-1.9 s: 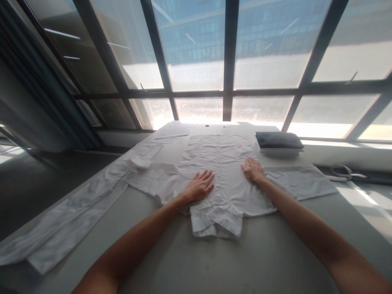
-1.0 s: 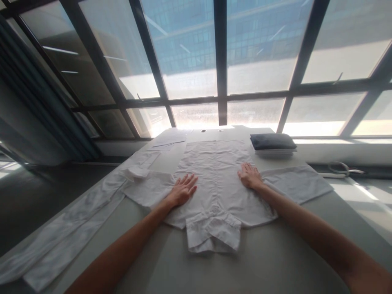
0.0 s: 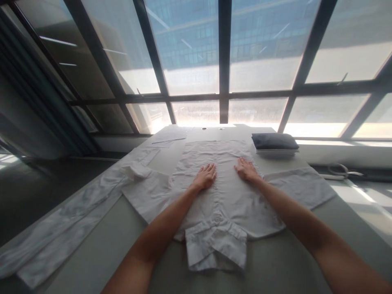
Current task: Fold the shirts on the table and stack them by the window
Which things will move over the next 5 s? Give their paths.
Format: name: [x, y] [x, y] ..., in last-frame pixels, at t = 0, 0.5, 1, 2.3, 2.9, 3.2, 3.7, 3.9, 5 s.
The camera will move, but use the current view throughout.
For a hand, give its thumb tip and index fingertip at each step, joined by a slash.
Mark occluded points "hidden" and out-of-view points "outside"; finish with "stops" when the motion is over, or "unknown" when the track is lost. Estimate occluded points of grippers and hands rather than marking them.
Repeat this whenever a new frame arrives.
left hand: [215, 174]/[216, 166] [216, 174]/[216, 166] [199, 167]/[197, 161] [211, 173]/[212, 165] [218, 168]/[218, 161] [219, 167]/[219, 161] [195, 156]/[194, 152] [203, 159]/[204, 153] [210, 155]/[212, 150]
right hand: [234, 166]/[237, 159] [221, 168]/[222, 161] [229, 165]/[230, 158] [233, 167]/[234, 160] [239, 158]/[242, 153] [233, 159]/[234, 153] [221, 163]/[221, 157] [219, 163]/[218, 157] [217, 158]/[218, 153]

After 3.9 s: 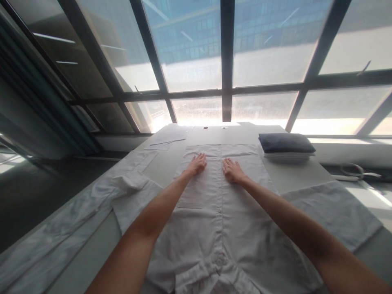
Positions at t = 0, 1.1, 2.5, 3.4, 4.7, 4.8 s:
left hand: [205, 163]/[206, 156] [212, 158]/[215, 153] [201, 149]/[200, 145] [207, 153]/[205, 149] [214, 179]/[213, 170] [209, 178]/[209, 170]
right hand: [223, 168]/[222, 160] [221, 162]/[221, 155] [239, 148]/[242, 144] [239, 153]/[241, 149] [239, 179]/[240, 169] [245, 177]/[246, 168]

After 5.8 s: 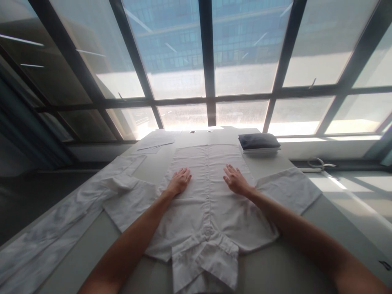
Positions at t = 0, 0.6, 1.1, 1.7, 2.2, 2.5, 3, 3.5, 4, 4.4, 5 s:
left hand: [190, 175]/[190, 170] [191, 175]/[191, 170] [198, 181]/[200, 173] [190, 175]/[190, 169] [189, 174]/[190, 168] [189, 174]/[190, 168] [189, 174]/[190, 168] [189, 174]/[190, 168] [190, 174]/[191, 168] [221, 177]/[222, 169] [251, 185]/[255, 188]
right hand: [224, 177]/[223, 169] [241, 179]/[240, 170] [242, 178]/[240, 172] [264, 171]/[261, 165] [300, 182]/[299, 180] [298, 180]/[298, 174] [273, 173]/[268, 166] [297, 182]/[301, 182] unknown

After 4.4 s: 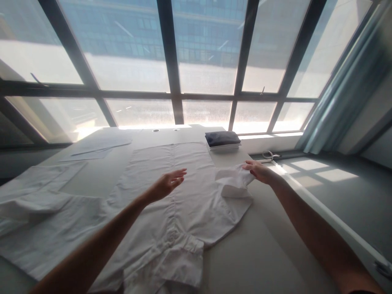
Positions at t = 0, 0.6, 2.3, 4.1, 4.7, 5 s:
left hand: [185, 178]/[188, 170] [215, 182]/[220, 184] [153, 163]/[156, 163] [143, 164]/[137, 156] stops
right hand: [241, 167]/[241, 167] [217, 183]/[216, 180] [235, 172]/[233, 172] unknown

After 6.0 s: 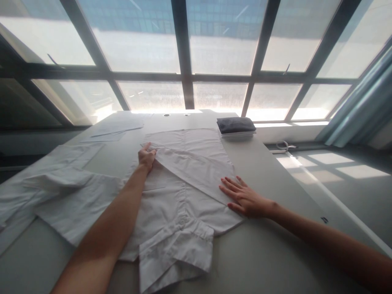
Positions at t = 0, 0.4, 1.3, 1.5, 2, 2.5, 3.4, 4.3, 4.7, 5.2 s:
left hand: [157, 151]/[152, 143] [157, 151]/[152, 143] [177, 156]/[176, 150] [178, 156]/[176, 149] [193, 161]/[196, 153] [206, 171]/[209, 162] [199, 166]/[201, 156] [177, 151]/[176, 145] stops
right hand: [228, 206]/[219, 187] [224, 184]/[218, 173] [222, 171]/[222, 160] [233, 160]/[233, 153] [204, 173]/[204, 163] [234, 159]/[233, 154] [217, 173]/[213, 164] [218, 174]/[213, 165] [196, 180]/[191, 169] [196, 189]/[186, 177]

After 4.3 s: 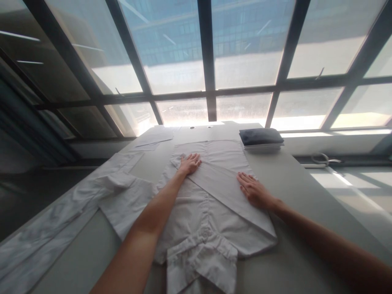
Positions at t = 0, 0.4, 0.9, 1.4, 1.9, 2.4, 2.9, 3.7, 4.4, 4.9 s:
white long-sleeved button-up shirt: [206, 188] [206, 188] [206, 188] [206, 188] [206, 188] [206, 188] [206, 188] [206, 188] [204, 189] [190, 196]
left hand: [201, 161]/[200, 155] [200, 161]/[201, 155] [200, 161]/[201, 156] [200, 160]/[200, 155] [200, 160]/[200, 155] [201, 160]/[202, 155] [231, 180]/[234, 170] [198, 162]/[198, 157] [112, 187]/[108, 180] [140, 156]/[140, 158]
right hand: [241, 186]/[236, 177] [219, 191]/[214, 179] [219, 201]/[209, 187] [249, 241]/[231, 219] [222, 197]/[221, 181] [246, 178]/[246, 168] [233, 190]/[229, 176] [233, 194]/[229, 182] [232, 191]/[228, 183] [185, 185]/[183, 185]

